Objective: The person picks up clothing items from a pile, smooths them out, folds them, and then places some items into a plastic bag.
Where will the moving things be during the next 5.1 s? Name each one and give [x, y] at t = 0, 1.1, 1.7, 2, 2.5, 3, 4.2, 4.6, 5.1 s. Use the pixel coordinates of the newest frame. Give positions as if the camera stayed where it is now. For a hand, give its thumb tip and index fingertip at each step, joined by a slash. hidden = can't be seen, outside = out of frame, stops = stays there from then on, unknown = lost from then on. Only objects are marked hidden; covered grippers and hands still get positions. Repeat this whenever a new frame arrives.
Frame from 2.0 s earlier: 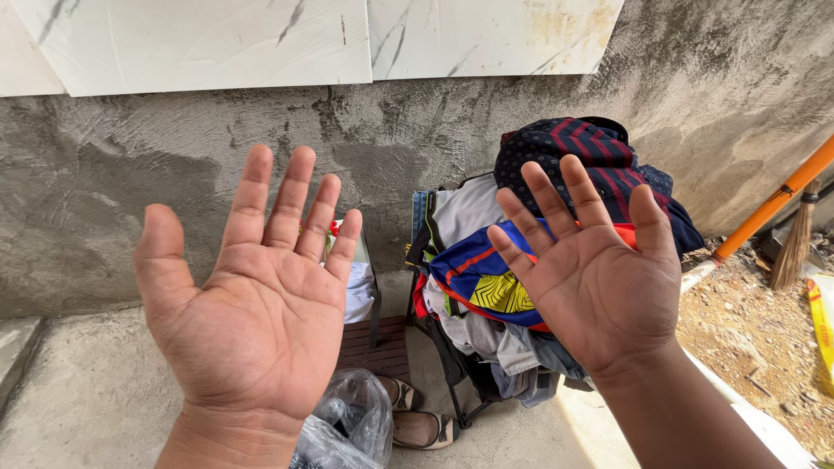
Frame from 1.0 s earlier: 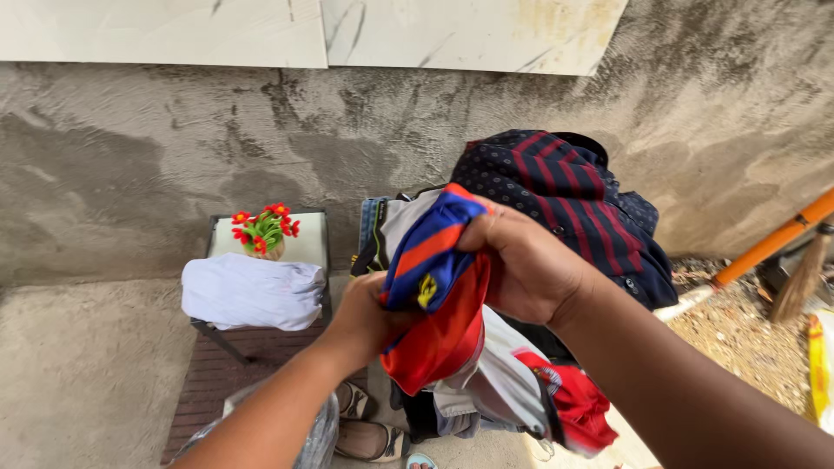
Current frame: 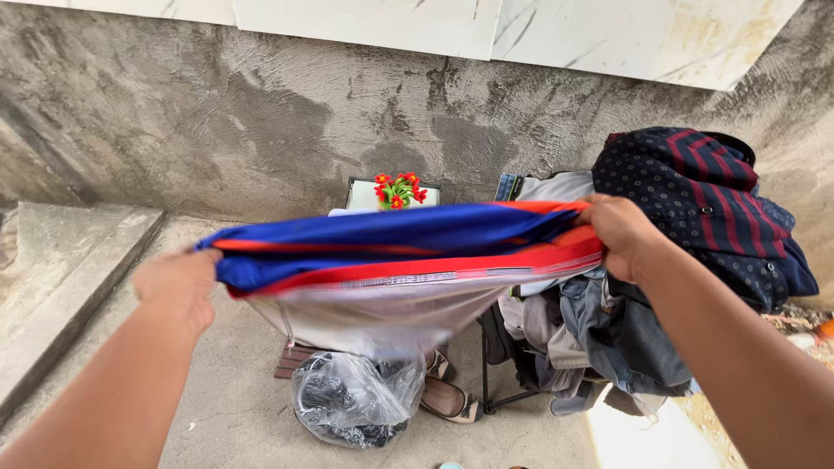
blue and red jersey with white inside: [397, 267] [444, 332] [420, 293] [413, 320] [446, 389] [427, 311] [431, 324] [427, 313] [377, 311]
left hand: [211, 248]/[197, 242] [304, 357]/[321, 359] [269, 290]/[274, 290] [225, 294]/[214, 297] [294, 299]/[345, 323] [243, 279]/[259, 300] [382, 297]/[377, 270] [381, 304]/[387, 287] [347, 263]/[344, 270]
right hand: [578, 216]/[566, 209] [600, 212]/[615, 212] [611, 242]/[603, 238] [654, 283]/[645, 282] [573, 324]/[548, 327] [595, 256]/[583, 256] [442, 291]/[429, 272] [481, 257]/[469, 242] [421, 274]/[436, 244]

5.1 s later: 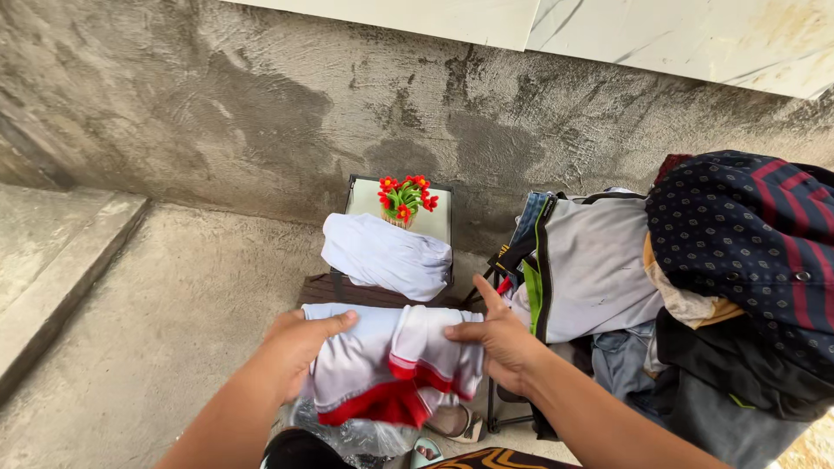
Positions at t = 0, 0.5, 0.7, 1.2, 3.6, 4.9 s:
blue and red jersey with white inside: [391, 362] [367, 273] [327, 257] [331, 264] hidden hidden
left hand: [356, 319]/[352, 318] [334, 259]/[329, 244] [330, 247]/[327, 237] [334, 249]/[328, 240] unknown
right hand: [448, 330]/[462, 283] [410, 276]/[406, 260] [419, 241]/[426, 240] [395, 224]/[422, 214] unknown

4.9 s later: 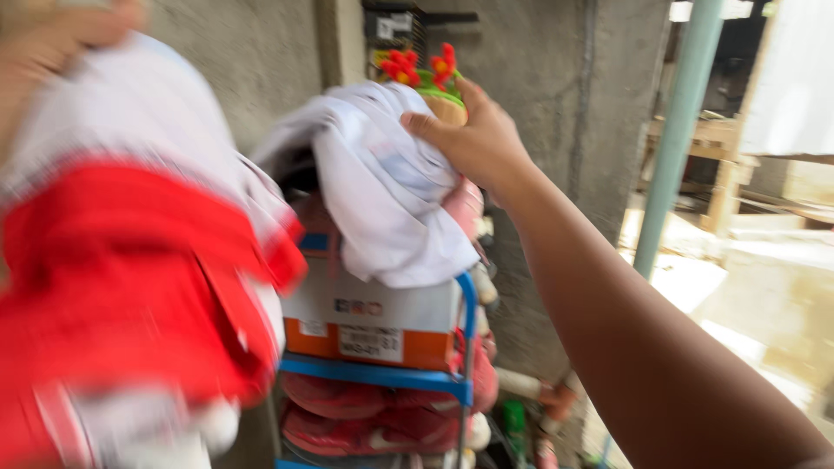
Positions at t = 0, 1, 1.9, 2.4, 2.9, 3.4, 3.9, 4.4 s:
blue and red jersey with white inside: [137, 261] outside outside stops
left hand: [330, 104]/[336, 84] outside unknown

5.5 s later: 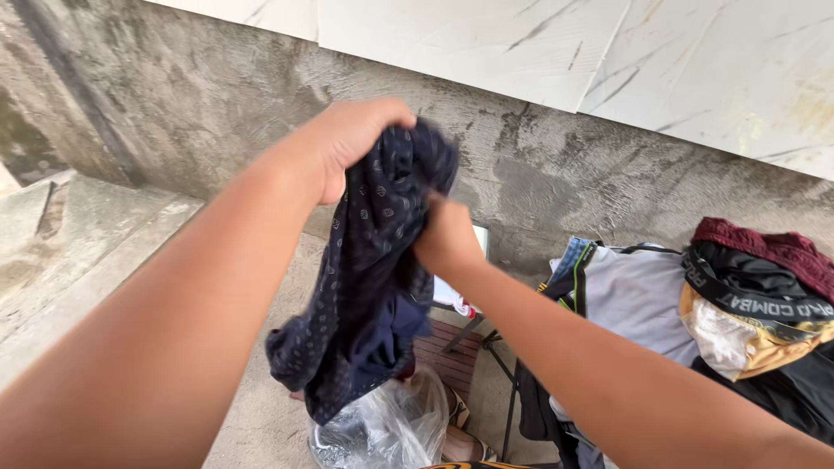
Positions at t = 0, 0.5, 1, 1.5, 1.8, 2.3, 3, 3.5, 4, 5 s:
navy patterned shirt with maroon stripes: [371, 267] [375, 283] [378, 280] [390, 285] [393, 272] [412, 261] [480, 257] [426, 374] [422, 347] [458, 353]
left hand: [399, 115]/[404, 132] [340, 255]/[320, 226] [229, 232]/[236, 221] [268, 217]/[251, 209] [295, 188]/[293, 204] [371, 274]/[342, 206] [351, 218]/[396, 168] [385, 262]/[415, 298] [418, 251]/[428, 265] [403, 302]/[435, 310]
right hand: [408, 230]/[410, 183] [451, 161]/[450, 117] [511, 199]/[498, 192] [531, 248]/[512, 226] [482, 204]/[470, 210] [435, 230]/[419, 202] [604, 163]/[570, 166] [491, 288]/[471, 308] [468, 341]/[444, 306] [497, 284]/[495, 277]

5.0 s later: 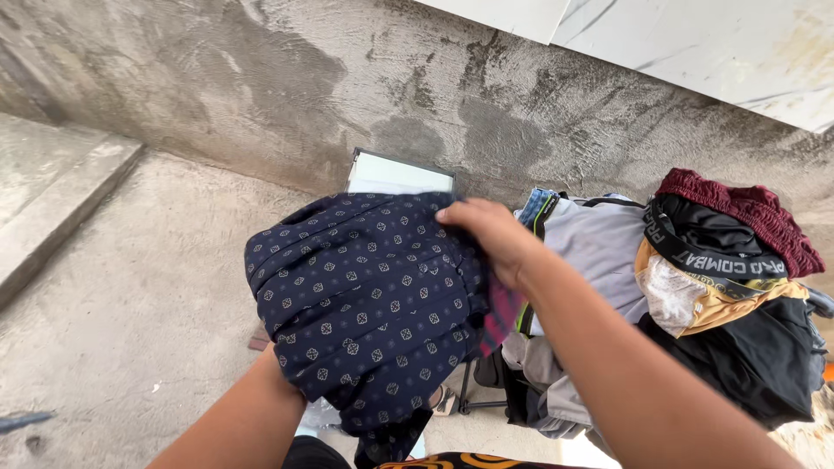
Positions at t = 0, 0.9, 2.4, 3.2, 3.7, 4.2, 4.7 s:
navy patterned shirt with maroon stripes: [371, 300] [377, 168] [440, 191] stops
yellow, white and black underwear bundle: [710, 267] hidden [677, 246] [525, 267] [465, 245] [491, 271] [431, 219]
black shorts with maroon waistband: [740, 212] [740, 212] [740, 212] [624, 246] [661, 258] [680, 266] [680, 266]
left hand: [335, 246]/[376, 254] [328, 201]/[344, 214] [622, 257]/[615, 267] [531, 197]/[542, 207] [494, 214]/[488, 221] [504, 229]/[510, 197] [381, 174]/[391, 170]
right hand: [437, 224]/[439, 217] [415, 166]/[404, 167] [685, 234]/[700, 243] [711, 244]/[701, 227] [784, 264]/[821, 264] [553, 252]/[535, 223] [486, 198]/[493, 159]

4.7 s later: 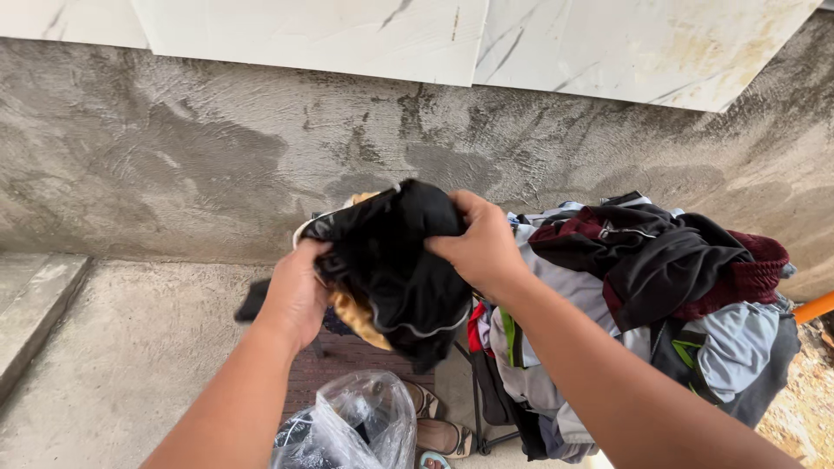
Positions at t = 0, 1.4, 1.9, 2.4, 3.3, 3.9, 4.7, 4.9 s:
yellow, white and black underwear bundle: [388, 274] [311, 319] [303, 308] [368, 270] [359, 267] stops
black shorts with maroon waistband: [658, 258] [658, 258] [658, 258] [658, 258] [658, 258] [646, 275] [445, 271] [401, 272]
left hand: [323, 240]/[334, 233] [285, 335]/[297, 339] [209, 295]/[258, 296] [285, 278]/[298, 290] [292, 272]/[318, 287] [514, 270]/[517, 281] [475, 228]/[485, 203] [384, 213]/[383, 196]
right hand: [436, 243]/[434, 202] [301, 310]/[310, 313] [333, 267]/[327, 281] [390, 249]/[375, 247] [377, 317]/[385, 327] [738, 278]/[799, 308] [535, 187]/[504, 182] [476, 184]/[444, 181]

